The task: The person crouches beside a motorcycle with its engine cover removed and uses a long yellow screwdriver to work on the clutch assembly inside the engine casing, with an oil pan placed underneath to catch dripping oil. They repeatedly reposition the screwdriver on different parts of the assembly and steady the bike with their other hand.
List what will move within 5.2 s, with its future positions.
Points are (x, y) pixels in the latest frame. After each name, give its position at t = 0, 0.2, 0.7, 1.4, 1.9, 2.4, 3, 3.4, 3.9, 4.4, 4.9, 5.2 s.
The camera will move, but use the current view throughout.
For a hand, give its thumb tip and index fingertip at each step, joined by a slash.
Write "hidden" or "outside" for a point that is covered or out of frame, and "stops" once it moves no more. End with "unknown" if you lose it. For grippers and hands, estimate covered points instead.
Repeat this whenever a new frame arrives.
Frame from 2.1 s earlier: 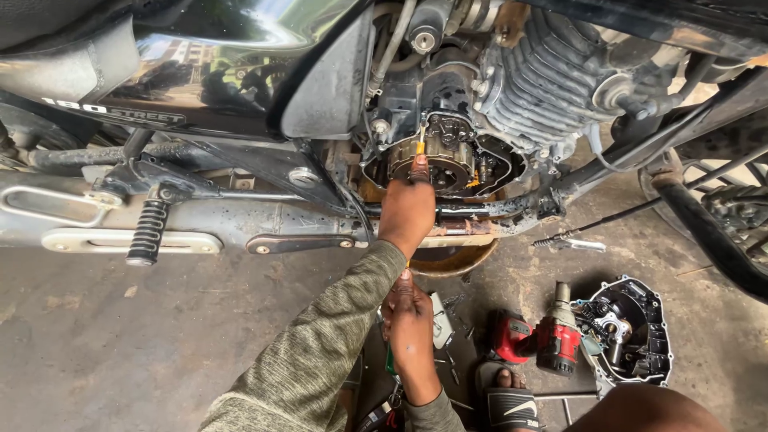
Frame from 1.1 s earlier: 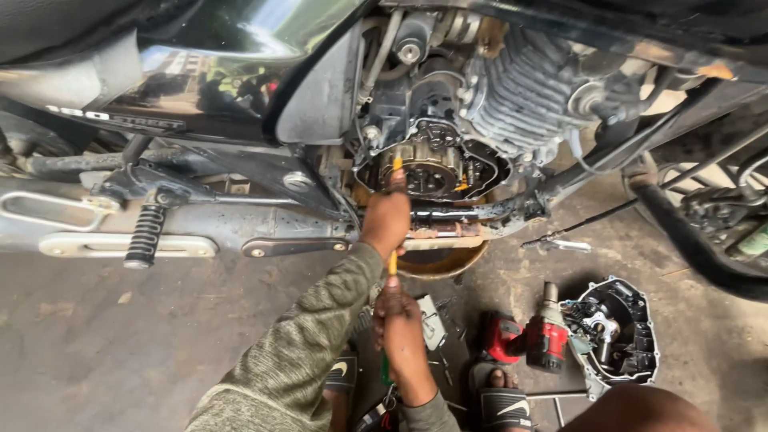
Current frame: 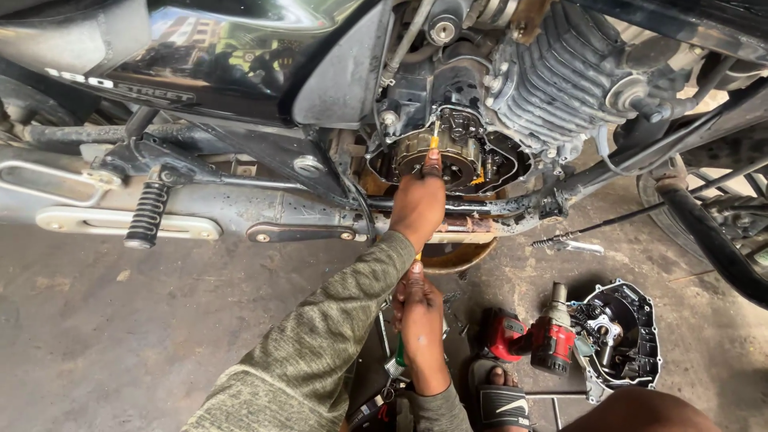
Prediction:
left hand: (437, 169)/(433, 174) (438, 164)/(433, 167) (438, 182)/(428, 192) (432, 175)/(425, 188) (433, 150)/(440, 198) (437, 151)/(440, 198) (438, 152)/(436, 191) (439, 154)/(439, 197) (440, 146)/(443, 197) stops
right hand: (420, 266)/(403, 296) (421, 267)/(404, 295) (419, 267)/(404, 295) (418, 267)/(404, 297) (426, 271)/(415, 306) (426, 268)/(414, 301) (421, 266)/(405, 299) (419, 265)/(407, 299) (427, 267)/(414, 303) (423, 265)/(410, 298) (417, 266)/(401, 297) (418, 264)/(401, 295)

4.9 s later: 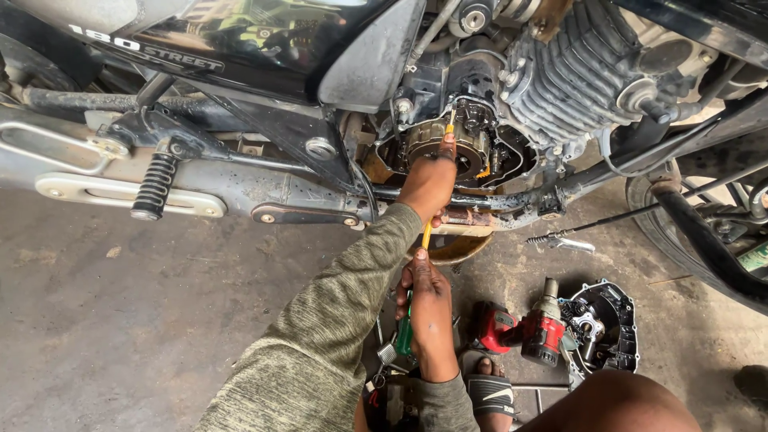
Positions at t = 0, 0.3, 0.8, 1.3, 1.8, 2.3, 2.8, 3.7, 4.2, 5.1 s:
left hand: (450, 132)/(449, 186) (449, 131)/(449, 185) (440, 133)/(436, 172) (438, 128)/(443, 178) (442, 129)/(446, 176) (440, 128)/(445, 182) (441, 132)/(448, 185) (435, 131)/(443, 178) (432, 133)/(435, 191) (434, 148)/(433, 187)
right hand: (425, 252)/(408, 283) (426, 250)/(408, 281) (423, 250)/(411, 279) (425, 249)/(414, 280) (423, 251)/(410, 281) (425, 251)/(412, 280) (422, 252)/(409, 283) (421, 250)/(409, 277) (409, 259)/(393, 287) (413, 257)/(395, 288)

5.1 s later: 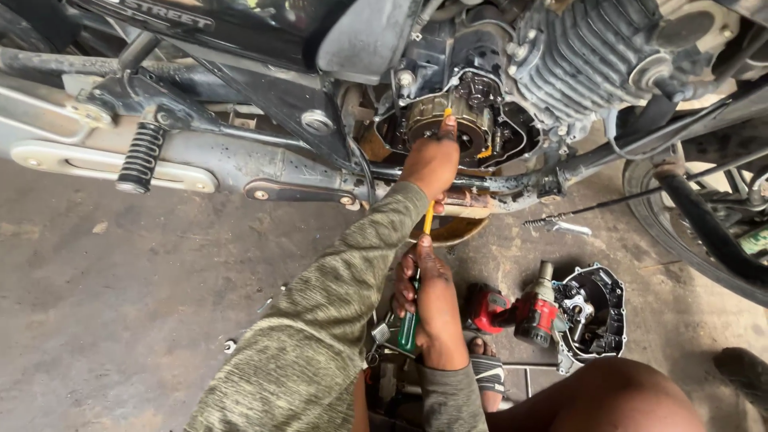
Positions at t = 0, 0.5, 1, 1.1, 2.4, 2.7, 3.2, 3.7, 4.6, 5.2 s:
long yellow screwdriver with green handle: (428, 222) (437, 213) (406, 210) (406, 212) (400, 224) (401, 220) (396, 222) (384, 214) (403, 228) (391, 224)
left hand: (454, 123)/(449, 165) (449, 119)/(443, 152) (427, 118)/(429, 165) (431, 121)/(432, 166) (423, 124)/(418, 176) (423, 120)/(419, 172) (421, 129)/(416, 177) (400, 133)/(394, 164) (419, 128)/(417, 180) (415, 130)/(408, 174)
right hand: (429, 238)/(410, 270) (434, 226)/(414, 251) (405, 224)/(389, 258) (406, 224)/(390, 256) (399, 241)/(385, 276) (401, 237)/(386, 270) (398, 238)/(381, 270) (375, 248)/(365, 266) (404, 242)/(392, 281) (393, 243)/(378, 278)

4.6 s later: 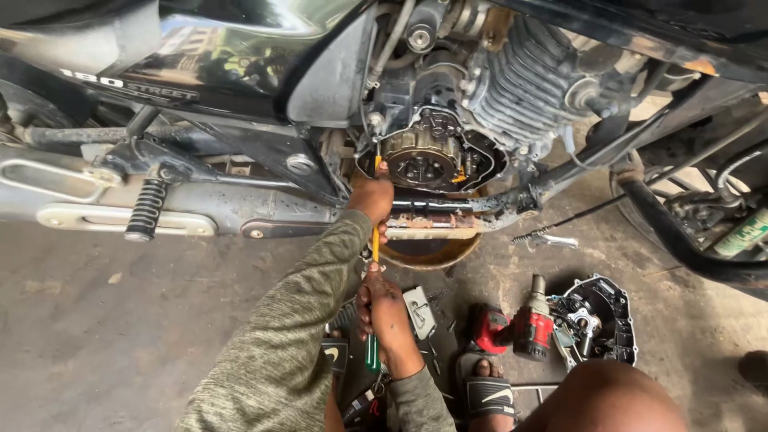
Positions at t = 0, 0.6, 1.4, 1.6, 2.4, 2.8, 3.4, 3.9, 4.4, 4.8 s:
long yellow screwdriver with green handle: (376, 250) (366, 247) (368, 246) (361, 250) (356, 255) (353, 259) (345, 259) stops
left hand: (383, 159)/(389, 204) (381, 161)/(381, 200) (384, 160)/(384, 204) (372, 180)/(377, 205) (368, 187)/(368, 214) (368, 197)/(367, 216) (360, 195)/(359, 214) stops
right hand: (375, 262)/(367, 299) (366, 264)/(356, 298) (368, 263)/(354, 298) (360, 266)/(350, 301) (357, 269)/(344, 303) (353, 274)/(340, 306) (346, 272)/(332, 303) stops

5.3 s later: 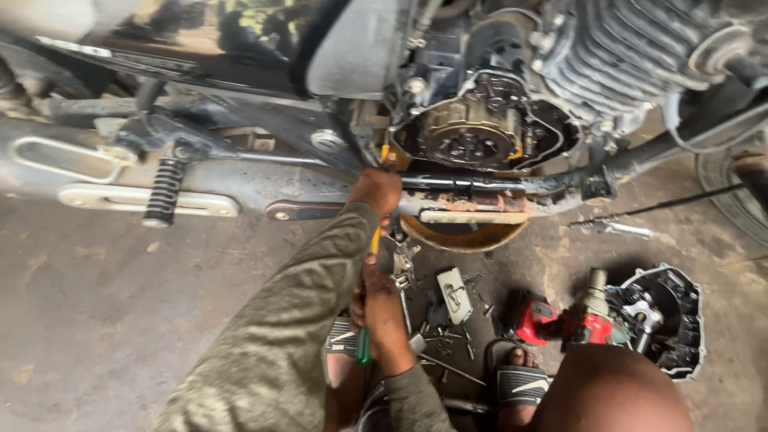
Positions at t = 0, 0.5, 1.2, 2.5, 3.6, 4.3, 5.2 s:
long yellow screwdriver with green handle: (374, 244) (380, 243) (378, 242) (495, 210) (607, 225) (585, 247) (627, 202)
left hand: (393, 172)/(394, 197) (398, 175)/(400, 194) (396, 147)/(396, 195) (464, 71)/(477, 131) (610, 120)/(596, 189) (560, 184)/(549, 196) (592, 138)/(577, 156)
right hand: (373, 259)/(362, 293) (375, 260)/(362, 292) (376, 257)/(363, 288) (498, 321)/(498, 311) (646, 372)/(607, 342) (614, 299)/(592, 285) (674, 260)/(669, 237)

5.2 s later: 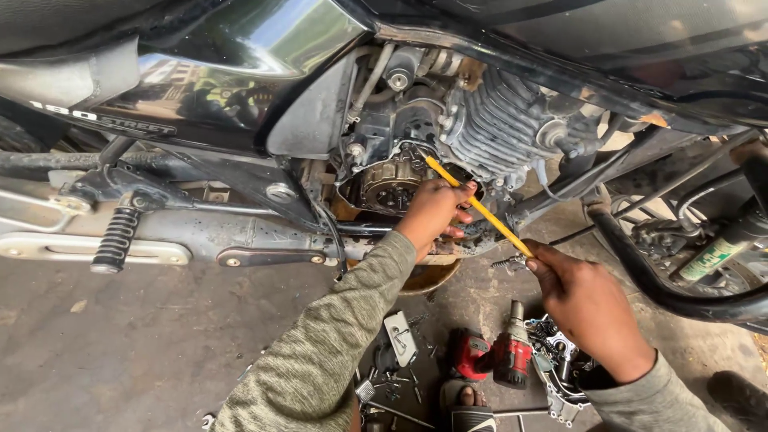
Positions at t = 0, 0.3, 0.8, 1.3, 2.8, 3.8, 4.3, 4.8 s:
left hand: (473, 184)/(469, 198) (471, 183)/(463, 196) (465, 184)/(461, 195) (464, 183)/(464, 194) (455, 178)/(455, 191) (454, 172)/(456, 185) (459, 178)/(455, 194) (457, 181)/(451, 191)
right hand: (532, 266)/(530, 251) (526, 263)/(525, 248) (519, 260)/(516, 243) (523, 259)/(521, 242) (516, 254)/(509, 235) (513, 250)/(510, 235) (518, 256)/(517, 243) (509, 258)/(509, 246)

